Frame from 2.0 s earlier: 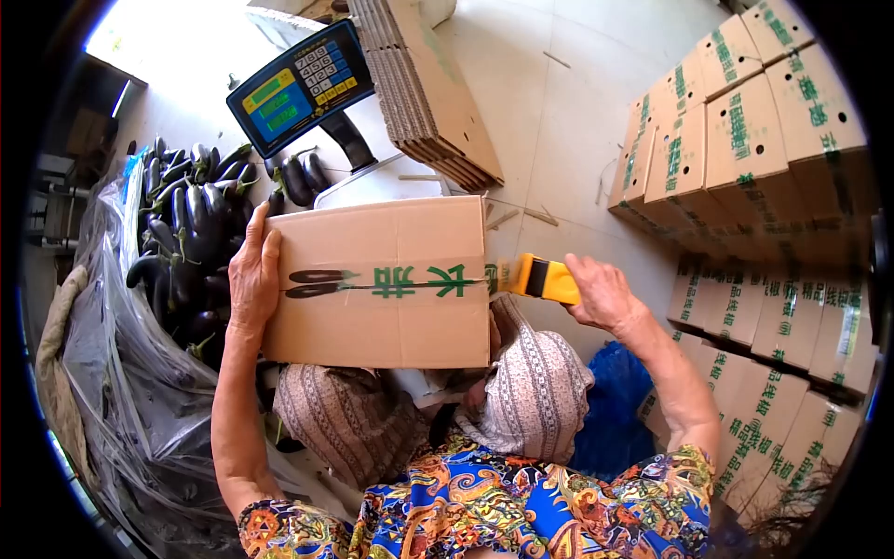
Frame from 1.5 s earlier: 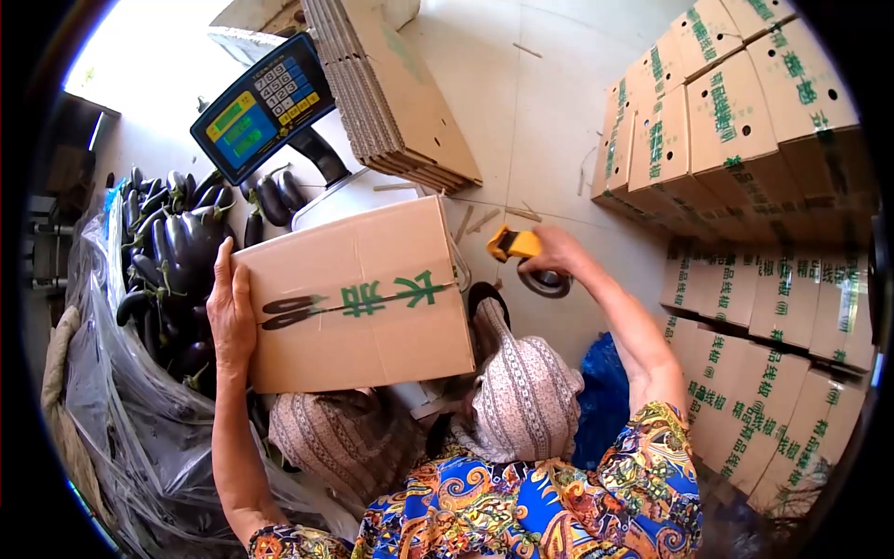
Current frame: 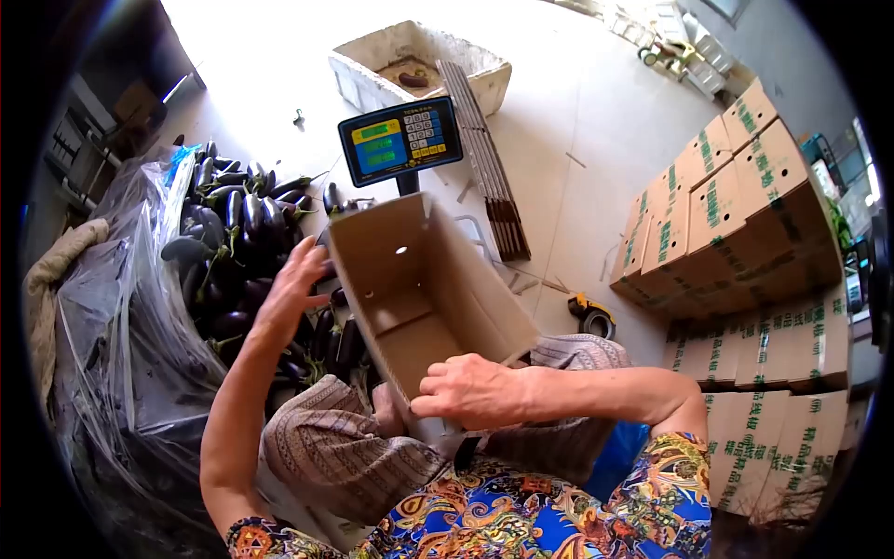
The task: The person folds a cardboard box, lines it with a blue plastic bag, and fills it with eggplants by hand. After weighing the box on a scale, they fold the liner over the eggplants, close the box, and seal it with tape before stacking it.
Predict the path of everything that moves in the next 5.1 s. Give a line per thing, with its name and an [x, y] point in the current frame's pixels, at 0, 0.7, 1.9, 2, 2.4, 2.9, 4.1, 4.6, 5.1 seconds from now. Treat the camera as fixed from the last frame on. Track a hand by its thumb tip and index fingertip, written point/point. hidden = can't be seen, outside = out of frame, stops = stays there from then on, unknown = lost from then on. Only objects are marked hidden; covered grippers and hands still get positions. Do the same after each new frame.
open cardboard box: [423, 300] [424, 323] [465, 295] [461, 292] [453, 305] [461, 325] [476, 293] stops
bundle of blue plastic bags: [617, 454] [617, 454] [617, 454] [617, 454] [617, 454] [617, 454] [619, 472] [590, 461] [610, 455]
stack of flattened cardboard boxes: [482, 161] [474, 137] [481, 149] stops
left hand: [316, 246]/[316, 237] [369, 286]/[370, 266] [424, 271]/[400, 246] [422, 275]/[402, 251] [389, 279]/[396, 270] [391, 295]/[402, 301] [343, 346]/[350, 347] [341, 353]/[348, 353] [334, 360]/[341, 358]
right hand: [444, 408]/[426, 406] [473, 198]/[509, 162] [469, 164]/[520, 134] [484, 176]/[529, 156] [523, 260]/[524, 265] [520, 270]/[529, 290] [585, 466]/[621, 450] [543, 445]/[554, 424] [559, 435]/[573, 423]

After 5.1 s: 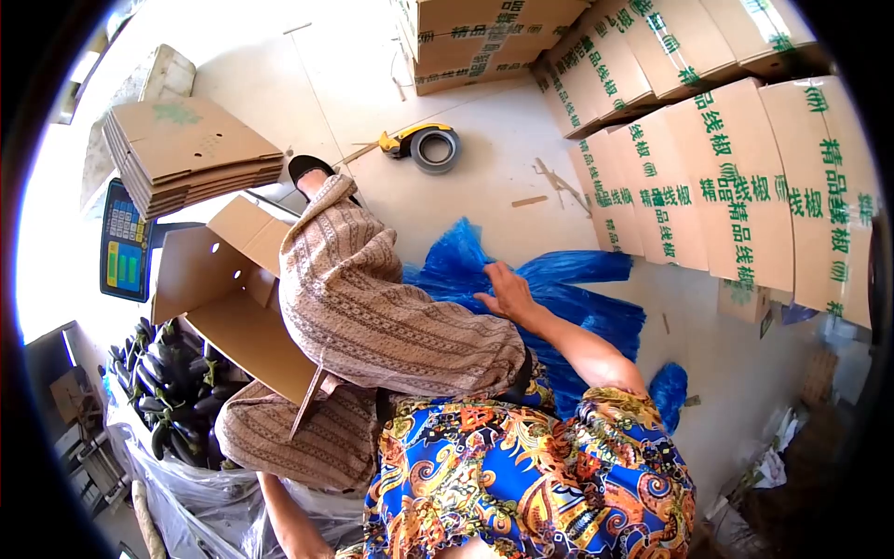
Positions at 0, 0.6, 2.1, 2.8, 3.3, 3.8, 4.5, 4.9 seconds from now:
blue plastic liner bag: hidden [514, 252] [68, 432] [196, 368] [242, 419] [218, 381] [204, 317] [239, 276]
bundle of blue plastic bags: [531, 300] [538, 337] [538, 337] [538, 337] [538, 337] [538, 337] [538, 337] hidden
left hand: [245, 420]/[250, 411] [220, 411]/[222, 401] unknown
right hand: [480, 294]/[484, 270] [528, 235]/[530, 238] [104, 328]/[94, 334] [165, 302]/[184, 321] [189, 378]/[190, 356] [175, 310]/[188, 317] [227, 110]/[231, 126] [280, 136]/[289, 143]

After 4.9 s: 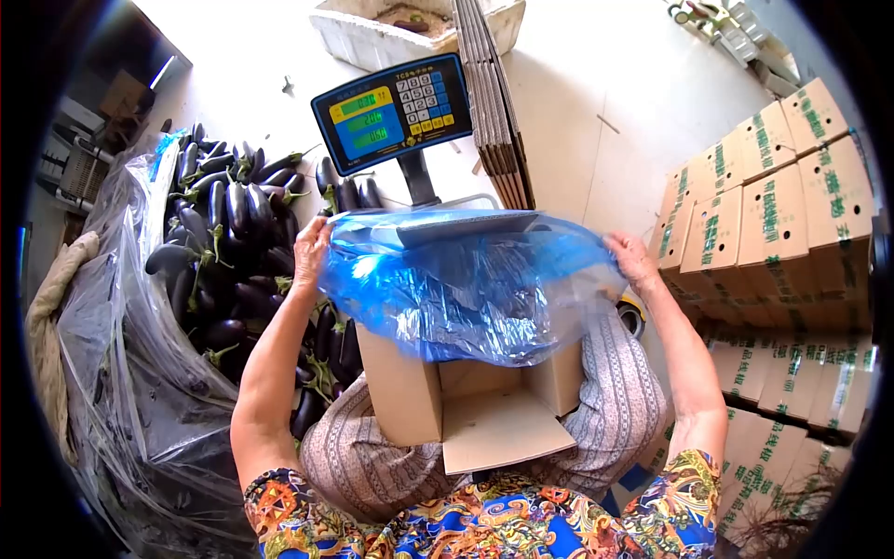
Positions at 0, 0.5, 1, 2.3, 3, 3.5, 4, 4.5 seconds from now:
open cardboard box: [472, 349] [472, 349] [472, 349] [472, 349] [464, 350] [459, 333] stops
blue plastic liner bag: [468, 282] [463, 295] [451, 320] [469, 403] [451, 363] [465, 331] [486, 322] [475, 331]
left hand: [330, 224]/[333, 228] [336, 326]/[304, 270] [355, 383]/[352, 373] [348, 399]/[335, 343] [383, 389]/[390, 356] [380, 386]/[383, 361] [345, 367]/[332, 356] [354, 347]/[337, 338]
right hand: [604, 237]/[598, 244] [609, 278]/[609, 273] [492, 351]/[484, 334] [586, 374]/[580, 353] [538, 305]/[574, 292] [461, 360]/[469, 353] [463, 353]/[468, 347] [470, 353]/[473, 347]

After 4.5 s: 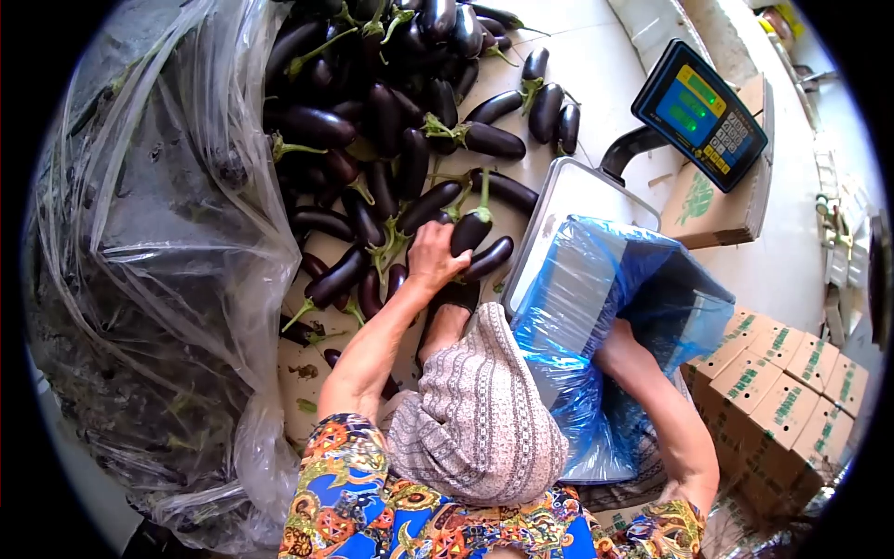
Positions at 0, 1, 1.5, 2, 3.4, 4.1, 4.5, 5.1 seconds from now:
blue plastic liner bag: [615, 333] [614, 342] [663, 381] [618, 352] [611, 334] stops
eggplant with long green stem: [469, 232] [489, 247] [630, 321] [588, 305] hidden hidden hidden hidden
plump purple eggplant: [493, 140] [493, 140] [493, 140] [493, 140] [711, 262] hidden hidden hidden
thick dark eggplant: [545, 113] [545, 113] [545, 113] [545, 113] [545, 113] [545, 113] [539, 97] [525, 98]
short dark eggplant: [568, 129] [568, 129] [568, 129] [568, 129] [568, 129] [568, 129] [570, 117] [561, 105]
left hand: [465, 250]/[453, 227] [508, 244]/[489, 207] [627, 395]/[700, 373] [566, 435]/[573, 438] [663, 331]/[718, 248] [578, 142]/[563, 105] [571, 142]/[558, 108] [553, 133]/[536, 100]
right hand: [587, 343]/[587, 337] [574, 311]/[573, 279] [695, 313]/[638, 295] [607, 286]/[614, 265] [719, 333]/[720, 261] [577, 291]/[598, 278] [574, 295]/[582, 287] [575, 291]/[597, 290]

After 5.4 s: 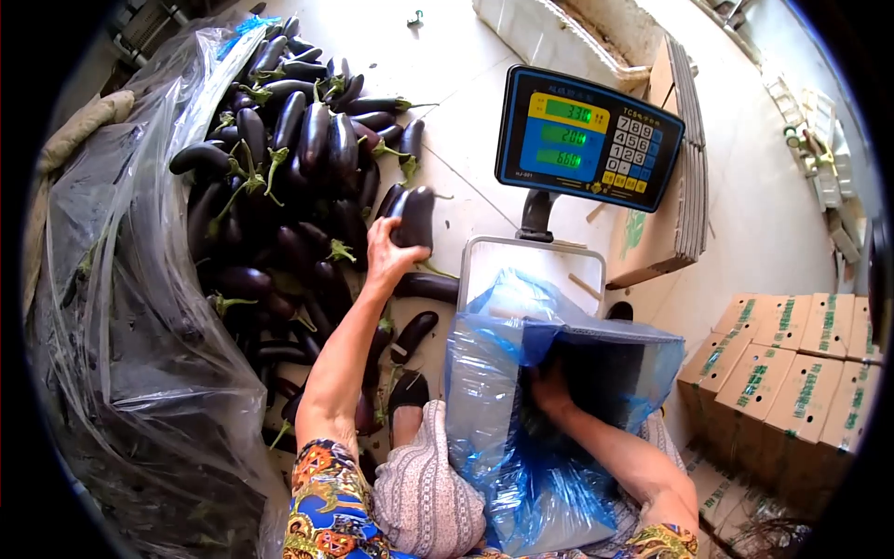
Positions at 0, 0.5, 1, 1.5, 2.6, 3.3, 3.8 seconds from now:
open cardboard box: [556, 408] [556, 408] [556, 408] [556, 408] [556, 408] [556, 408] [540, 427]
blue plastic liner bag: [556, 408] [556, 408] [556, 408] [556, 408] [556, 408] [556, 408] [540, 426]
thick dark eggplant: [395, 210] [318, 325] [593, 415] hidden hidden hidden hidden
short dark eggplant: [416, 219] [395, 367] hidden hidden [500, 526] hidden hidden
dark purple eggplant: hidden hidden hidden hidden [326, 313] [326, 313] [334, 293]
left hand: [424, 250]/[401, 223] [304, 366]/[284, 333] [547, 411]/[576, 365] [373, 372]/[378, 356] [462, 481]/[508, 485] [362, 376]/[358, 363] [353, 297]/[320, 285]
right hand: [524, 366]/[556, 354] [533, 357]/[550, 345] [616, 442]/[594, 407] [559, 370]/[579, 341] [550, 493]/[523, 429] [494, 424]/[515, 401] [487, 545]/[500, 529]

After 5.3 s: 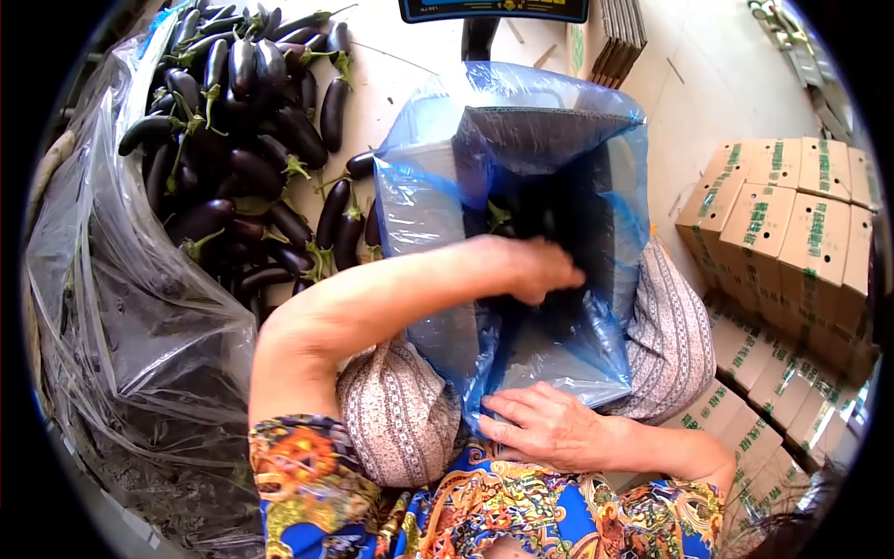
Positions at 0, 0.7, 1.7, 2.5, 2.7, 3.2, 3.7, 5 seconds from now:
blue plastic liner bag: [517, 252] [537, 248] [537, 248] [537, 248] [537, 248] [537, 248] [537, 248] [564, 265]
oval purple eggplant: [256, 172] [256, 172] [262, 171] [282, 195] [282, 195] hidden hidden hidden
slender curved eggplant: [334, 113] [334, 113] [334, 113] [345, 107] [348, 116] [350, 123] [351, 130] [351, 130]
small glossy eggplant: [338, 39] [338, 39] [338, 39] [338, 39] [338, 39] [338, 39] [341, 49] [451, 33]
large dark eggplant: [300, 136] [300, 136] [300, 136] [300, 136] [300, 136] hidden hidden [479, 318]
left hand: [538, 291]/[568, 286] [318, 279]/[313, 266] [282, 178]/[262, 185] [355, 134]/[333, 117] [349, 134]/[330, 117] [357, 84]/[367, 64] [348, 81]/[342, 54] [439, 339]/[510, 283]
right hand: [507, 451]/[489, 419] [506, 286]/[533, 254] [517, 303]/[530, 271] [518, 308]/[527, 285] [516, 301]/[524, 276] [508, 282]/[513, 259] [505, 269]/[507, 245] [605, 258]/[613, 215]

